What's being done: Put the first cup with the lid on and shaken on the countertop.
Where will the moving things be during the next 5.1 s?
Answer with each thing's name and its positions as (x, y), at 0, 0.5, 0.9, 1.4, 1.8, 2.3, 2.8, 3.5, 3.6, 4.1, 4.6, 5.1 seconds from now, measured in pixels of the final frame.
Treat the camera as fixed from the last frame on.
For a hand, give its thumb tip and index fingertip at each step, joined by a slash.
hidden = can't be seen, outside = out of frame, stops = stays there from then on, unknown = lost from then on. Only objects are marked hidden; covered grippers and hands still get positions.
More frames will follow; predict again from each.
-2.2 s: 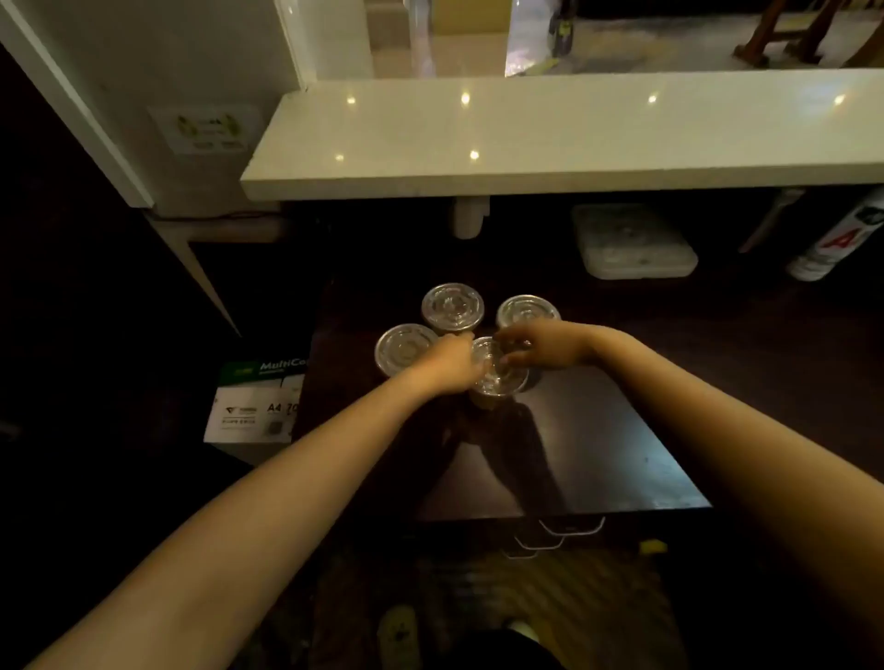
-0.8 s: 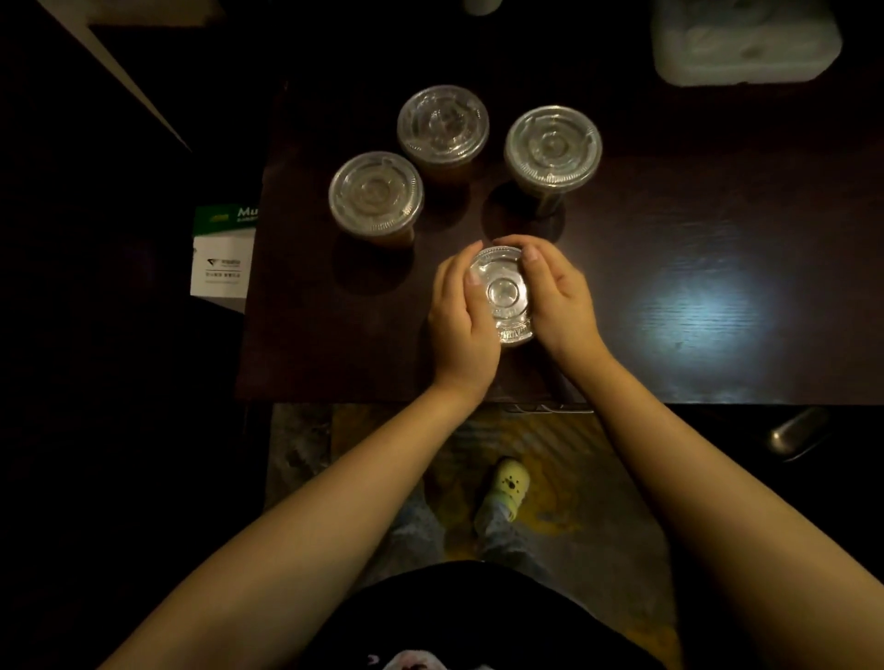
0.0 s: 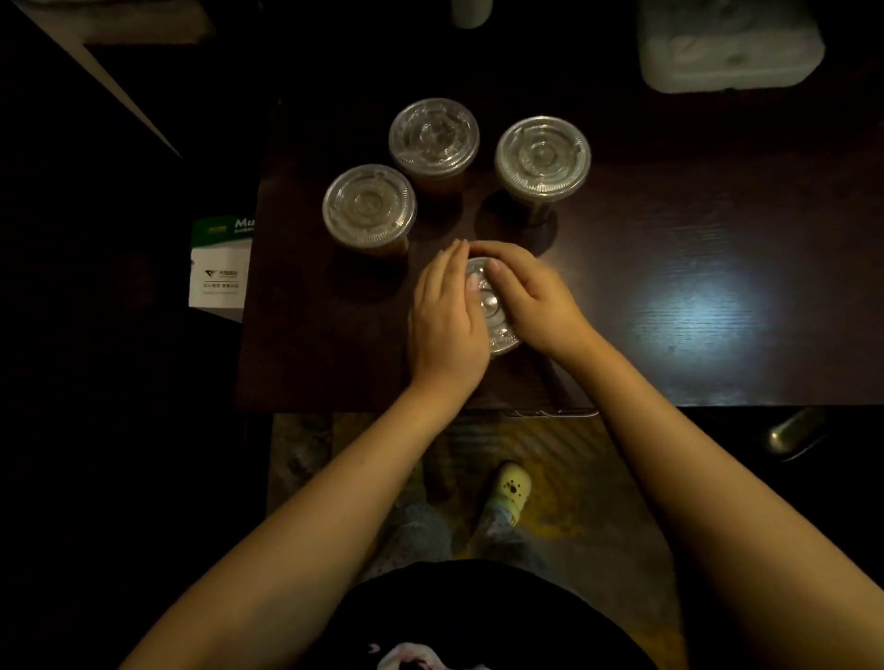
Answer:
lidded plastic cup of amber drink: (489, 305) (476, 309) (498, 315) (497, 294) (490, 304) (493, 289) (510, 195) outside hidden outside hidden outside
left hand: (471, 274)/(462, 245) (476, 231)/(466, 194) (517, 268)/(492, 230) (499, 263)/(457, 221) (504, 251)/(502, 211) (501, 250)/(481, 208) (520, 90)/(499, 34) unknown
right hand: (487, 266)/(467, 248) (502, 338)/(515, 291) (475, 360)/(477, 281) (464, 344)/(484, 276) (465, 341)/(477, 268) (451, 332)/(464, 269) (477, 252)/(511, 161) unknown

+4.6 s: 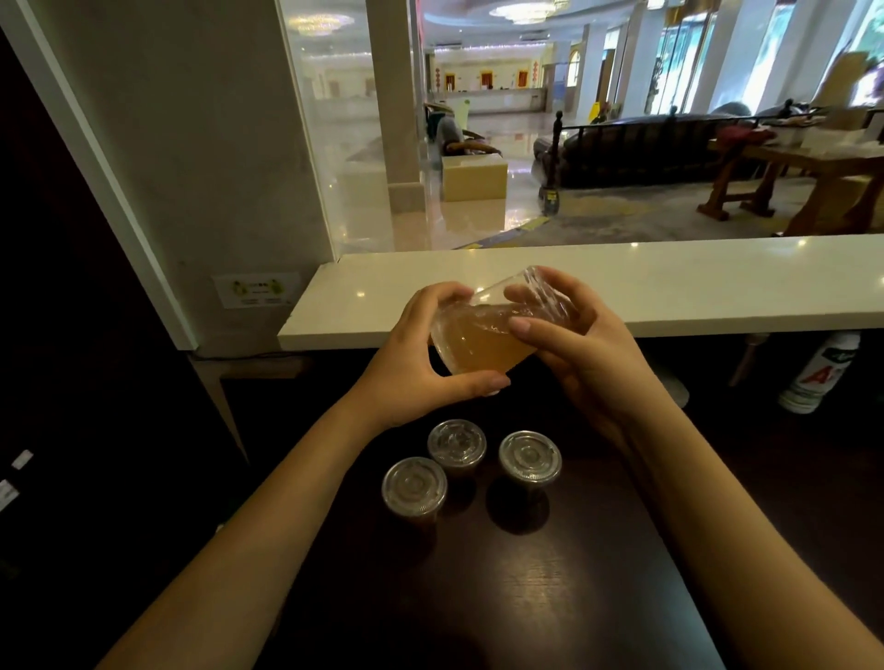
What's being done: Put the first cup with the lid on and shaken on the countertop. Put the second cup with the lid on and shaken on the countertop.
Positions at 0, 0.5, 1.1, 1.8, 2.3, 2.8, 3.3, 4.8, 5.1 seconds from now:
lidded plastic cup of amber drink: (495, 326) (507, 299) (511, 275) (574, 269) (623, 293) (706, 326) (676, 419) (646, 463) (646, 463)
lidded plastic cup of dark drink: (529, 464) (529, 464) (529, 464) (529, 464) (529, 464) (529, 464) (529, 464) (501, 532) (495, 537)
left hand: (506, 379)/(473, 289) (524, 346)/(486, 289) (474, 259)/(507, 277) (603, 232)/(572, 200) (666, 285)/(623, 212) (758, 335)/(670, 235) (640, 442)/(600, 370) (527, 557)/(493, 483) (473, 516)/(471, 497)
right hand: (516, 329)/(526, 269) (488, 285)/(504, 253) (517, 247)/(515, 262) (583, 299)/(568, 256) (663, 263)/(638, 229) (688, 310)/(686, 278) (672, 418)/(668, 373) (502, 498)/(493, 487) (503, 504)/(485, 493)

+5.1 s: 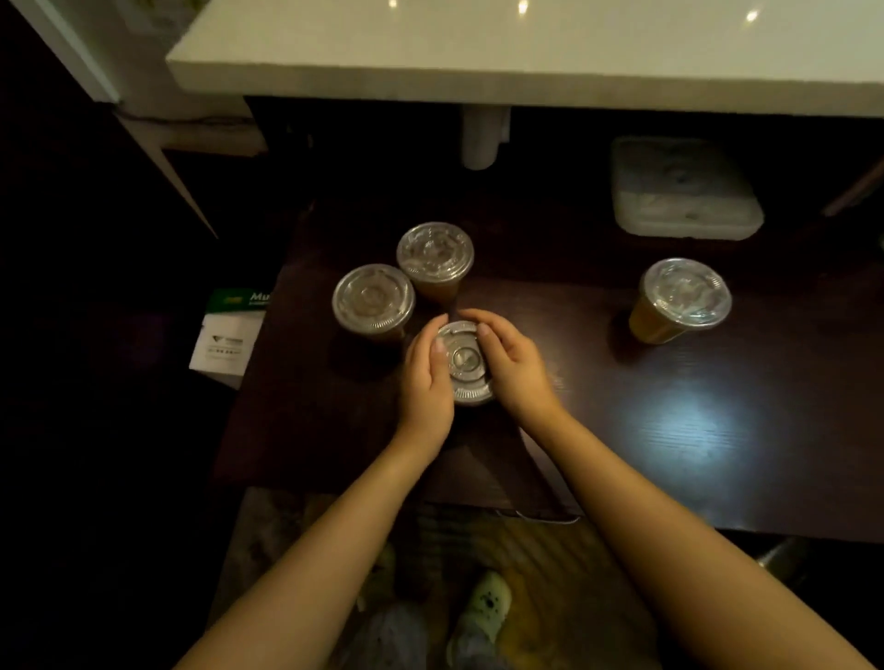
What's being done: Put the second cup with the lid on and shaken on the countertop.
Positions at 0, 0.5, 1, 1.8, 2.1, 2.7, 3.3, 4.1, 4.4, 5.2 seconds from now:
lidded plastic cup of dark drink: (466, 363) (467, 360) (475, 373) (481, 375) (498, 384) (495, 378) (488, 378) (480, 359) (484, 358) outside
left hand: (439, 340)/(442, 318) (439, 323)/(450, 298) (445, 348)/(443, 323) (466, 324)/(467, 307) (507, 344)/(495, 315) (521, 348)/(494, 312) (505, 333)/(509, 315) (502, 334)/(477, 295) (507, 334)/(487, 297) unknown
right hand: (479, 330)/(460, 315) (495, 333)/(480, 311) (492, 327)/(476, 301) (485, 392)/(519, 347) (480, 442)/(497, 365) (467, 421)/(481, 357) (466, 416)/(486, 364) (461, 400)/(471, 348) (455, 400)/(468, 345) outside

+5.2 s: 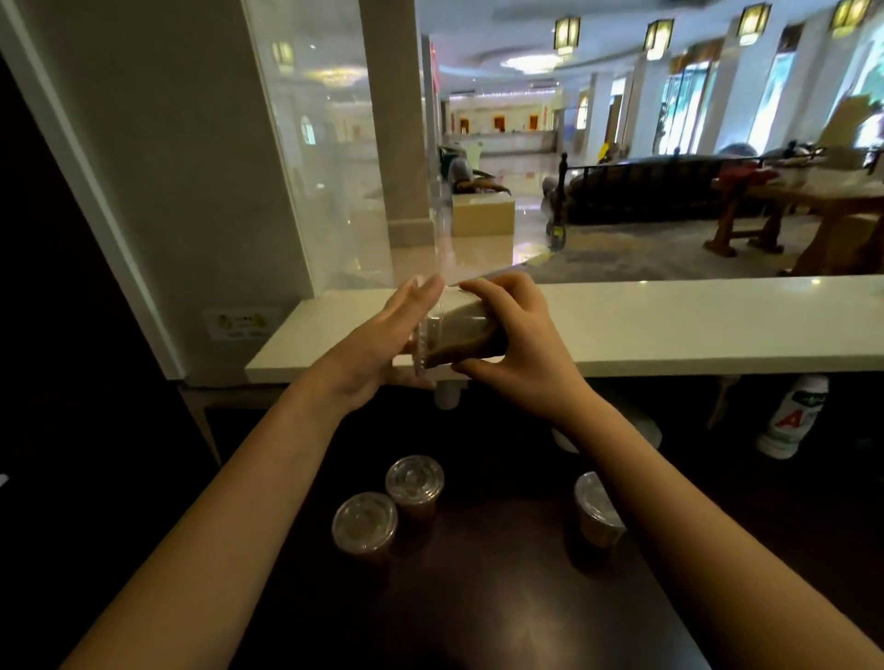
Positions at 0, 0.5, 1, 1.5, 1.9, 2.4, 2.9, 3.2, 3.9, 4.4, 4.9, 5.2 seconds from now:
lidded plastic cup of dark drink: (460, 332) (433, 317) (421, 346) (448, 335) (444, 331) (445, 320) (457, 306) (465, 304) (466, 301) (462, 278) (462, 284) (455, 292)
left hand: (452, 278)/(441, 287) (441, 327)/(407, 246) (415, 325)/(432, 307) (453, 370)/(404, 259) (448, 364)/(416, 275) (463, 370)/(420, 281) (487, 354)/(447, 281) (487, 348)/(451, 285) (485, 343)/(454, 282) (453, 258)/(454, 258) (478, 266)/(473, 213) (472, 260)/(425, 234)
right hand: (455, 363)/(463, 285) (472, 277)/(441, 310) (445, 383)/(436, 299) (460, 350)/(466, 303) (474, 322)/(460, 292) (477, 332)/(465, 287) (453, 304)/(451, 251) (454, 304)/(454, 252) (454, 293)/(461, 257) (495, 273)/(485, 270) (484, 323)/(458, 287) (476, 324)/(459, 302)

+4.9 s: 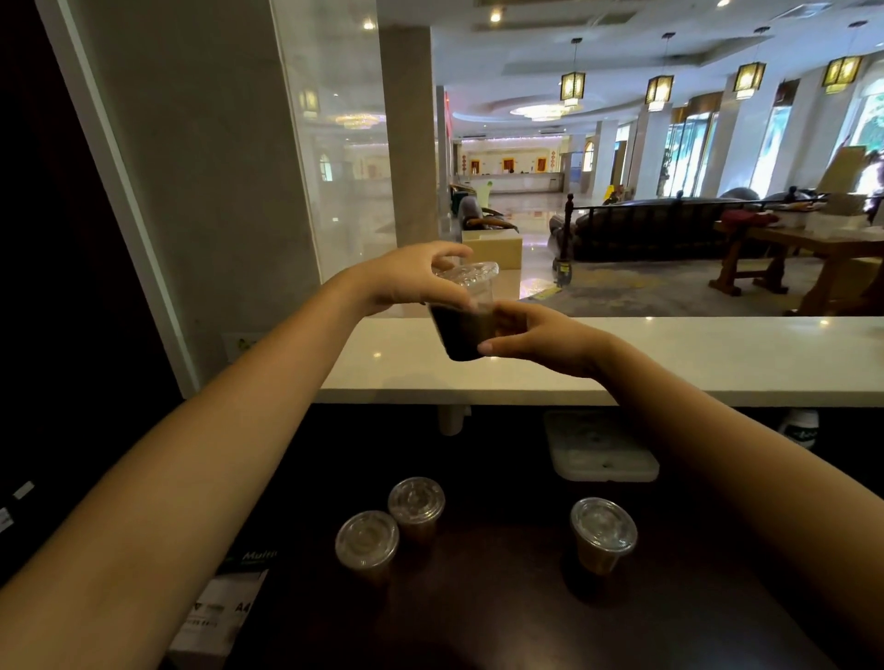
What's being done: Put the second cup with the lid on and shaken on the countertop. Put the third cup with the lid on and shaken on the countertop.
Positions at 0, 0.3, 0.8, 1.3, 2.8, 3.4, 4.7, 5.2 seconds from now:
lidded plastic cup of dark drink: (464, 314) (458, 321) (479, 314) (492, 351) (525, 513) (537, 518) stops
lidded plastic cup of reddish-brown drink: (416, 507) (416, 507) (416, 507) (416, 507) (447, 519) (429, 587) (434, 613) (435, 608)
left hand: (478, 299)/(475, 253) (474, 293)/(433, 270) (504, 312)/(456, 243) (511, 363)/(488, 331) (456, 551)/(436, 487) (420, 567)/(407, 542) (407, 594)/(400, 576) (413, 583)/(415, 566)
right hand: (484, 349)/(462, 317) (476, 350)/(462, 330) (496, 299)/(482, 284) (489, 340)/(492, 305) (518, 539)/(530, 472) (438, 561)/(427, 546) (440, 572)/(440, 559) (443, 574)/(436, 565)

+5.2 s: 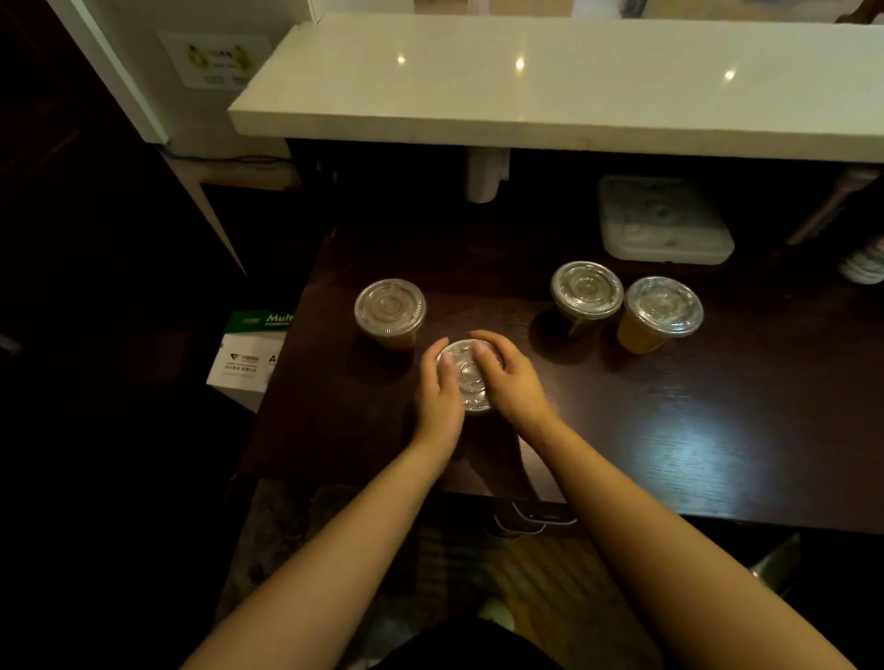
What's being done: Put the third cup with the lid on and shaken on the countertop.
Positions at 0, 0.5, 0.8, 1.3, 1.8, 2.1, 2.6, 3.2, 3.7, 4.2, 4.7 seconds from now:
lidded plastic cup of reddish-brown drink: (468, 376) (481, 385) (470, 410) (469, 399) (461, 388) (471, 381) (468, 380) (507, 198) outside outside outside
left hand: (444, 352)/(445, 337) (486, 310)/(479, 321) (489, 355)/(471, 331) (496, 353)/(475, 325) (471, 351)/(477, 332) (490, 359)/(474, 327) (495, 363)/(484, 333) (552, 129)/(520, 100) outside outside (648, 2)/outside
right hand: (477, 346)/(468, 337) (482, 416)/(497, 378) (452, 432)/(470, 378) (436, 424)/(453, 371) (448, 421)/(457, 365) (440, 420)/(461, 371) (441, 417)/(454, 370) (476, 252)/(505, 188) outside (592, 21)/outside outside

